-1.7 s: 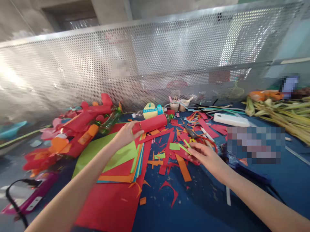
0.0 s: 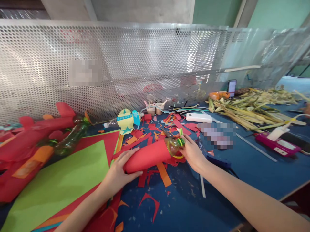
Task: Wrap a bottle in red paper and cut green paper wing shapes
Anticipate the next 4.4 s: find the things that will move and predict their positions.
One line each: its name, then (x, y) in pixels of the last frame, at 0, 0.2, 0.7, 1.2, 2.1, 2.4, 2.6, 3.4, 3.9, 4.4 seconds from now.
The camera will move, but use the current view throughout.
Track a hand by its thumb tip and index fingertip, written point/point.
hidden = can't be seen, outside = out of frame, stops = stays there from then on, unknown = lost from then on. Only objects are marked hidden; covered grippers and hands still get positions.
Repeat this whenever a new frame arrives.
bottle wrapped in red paper: (153, 154) (152, 154) (145, 143) (142, 143) stops
small green paper strips: (181, 133) (181, 133) (165, 149) (161, 158) (157, 171) (154, 173) (153, 173) (154, 176) (139, 171) hidden
left hand: (139, 168)/(138, 148) (140, 168)/(138, 148) (137, 153)/(127, 135) (134, 156)/(135, 147) (152, 177)/(153, 169) (150, 175)/(151, 173) (151, 176)/(149, 170) (150, 177)/(152, 175) (142, 170)/(144, 170) (111, 159)/(103, 148)
right hand: (179, 134)/(178, 136) (180, 134)/(179, 138) (167, 152)/(165, 153) (164, 158)/(160, 162) (157, 174)/(158, 174) (155, 176)/(156, 181) (154, 178)/(156, 183) (158, 176)/(158, 175) (164, 165)/(159, 160) (162, 170)/(159, 171)

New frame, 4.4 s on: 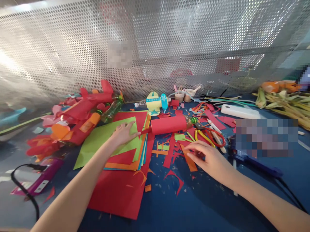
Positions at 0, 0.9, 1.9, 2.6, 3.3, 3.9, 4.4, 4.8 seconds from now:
large green paper sheet: (104, 142) (162, 137) (173, 147) (164, 152) (168, 155) (175, 150) (191, 128) (213, 131)
left hand: (139, 132)/(133, 122) (174, 159)/(180, 139) (147, 129)/(149, 129) (138, 148)/(145, 141) (144, 143)/(147, 142) (148, 144)/(151, 145) (136, 114)/(159, 127) (183, 160)/(180, 142)
right hand: (188, 153)/(184, 153) (195, 147)/(181, 137) (207, 132)/(192, 129) (190, 192)/(174, 148) (196, 162)/(178, 138) (196, 146)/(185, 135) (202, 137)/(200, 127) (203, 136)/(200, 128)

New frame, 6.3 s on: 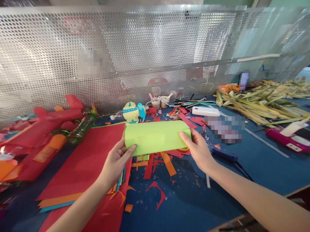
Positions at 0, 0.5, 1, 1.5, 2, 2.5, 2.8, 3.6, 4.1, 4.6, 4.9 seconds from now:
large green paper sheet: (157, 137) (157, 137) (157, 137) (157, 136) (158, 134) (154, 142) (154, 141) (165, 159) (150, 145) (138, 142) (157, 146)
left hand: (136, 145)/(136, 134) (135, 144)/(134, 134) (135, 144)/(135, 134) (136, 145)/(134, 134) (129, 148)/(140, 141) (148, 156)/(147, 145) (148, 155)/(147, 147) (157, 166)/(158, 157) (147, 155)/(143, 145) (137, 149)/(132, 142) (150, 157)/(149, 148)
right hand: (180, 133)/(178, 132) (180, 133)/(177, 132) (180, 134)/(179, 134) (180, 134)/(181, 134) (181, 132)/(182, 132) (179, 139)/(180, 140) (180, 139)/(178, 135) (163, 167)/(149, 168) (180, 140)/(166, 134) (182, 141)/(163, 143) (171, 149)/(161, 142)

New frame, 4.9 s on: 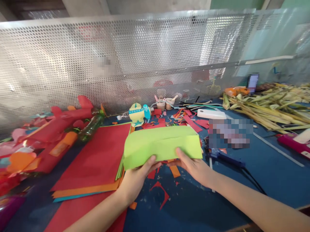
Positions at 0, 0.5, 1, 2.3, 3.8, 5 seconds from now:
large green paper sheet: (162, 146) (173, 137) (173, 140) (163, 139) (164, 139) (151, 140)
left hand: (155, 156)/(154, 147) (145, 147)/(148, 149) (148, 150)/(151, 139) (149, 148)/(146, 137) (163, 159)/(164, 155) (157, 157)/(157, 154)
right hand: (175, 150)/(166, 142) (184, 140)/(178, 130) (188, 135)/(185, 130) (191, 126)/(188, 126) (167, 157)/(163, 154) (186, 128)/(183, 139)

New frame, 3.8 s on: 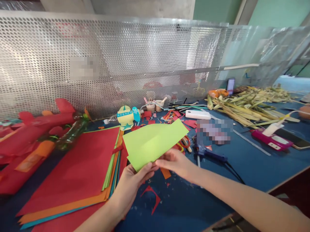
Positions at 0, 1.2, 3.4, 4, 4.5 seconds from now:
large green paper sheet: (154, 142) (140, 144) (149, 191) (149, 205) (147, 212)
left hand: (153, 163)/(154, 158) (147, 162)/(147, 159) (140, 158)/(142, 155) (130, 166)/(133, 151) (156, 170)/(155, 159)
right hand: (157, 160)/(153, 157) (175, 130)/(172, 141) (167, 148)/(159, 158) (167, 176)/(165, 175) (191, 148)/(196, 152)

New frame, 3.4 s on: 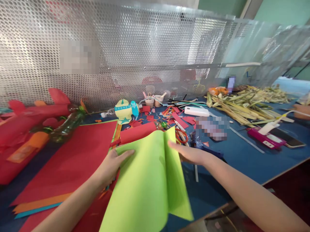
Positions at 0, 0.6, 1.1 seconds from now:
large green paper sheet: (145, 184) (145, 197) (143, 204)
left hand: (137, 152)/(139, 150) (127, 160)/(131, 145) (153, 164)/(153, 153)
right hand: (165, 143)/(156, 153) (164, 170)/(162, 169) (188, 144)/(193, 148)

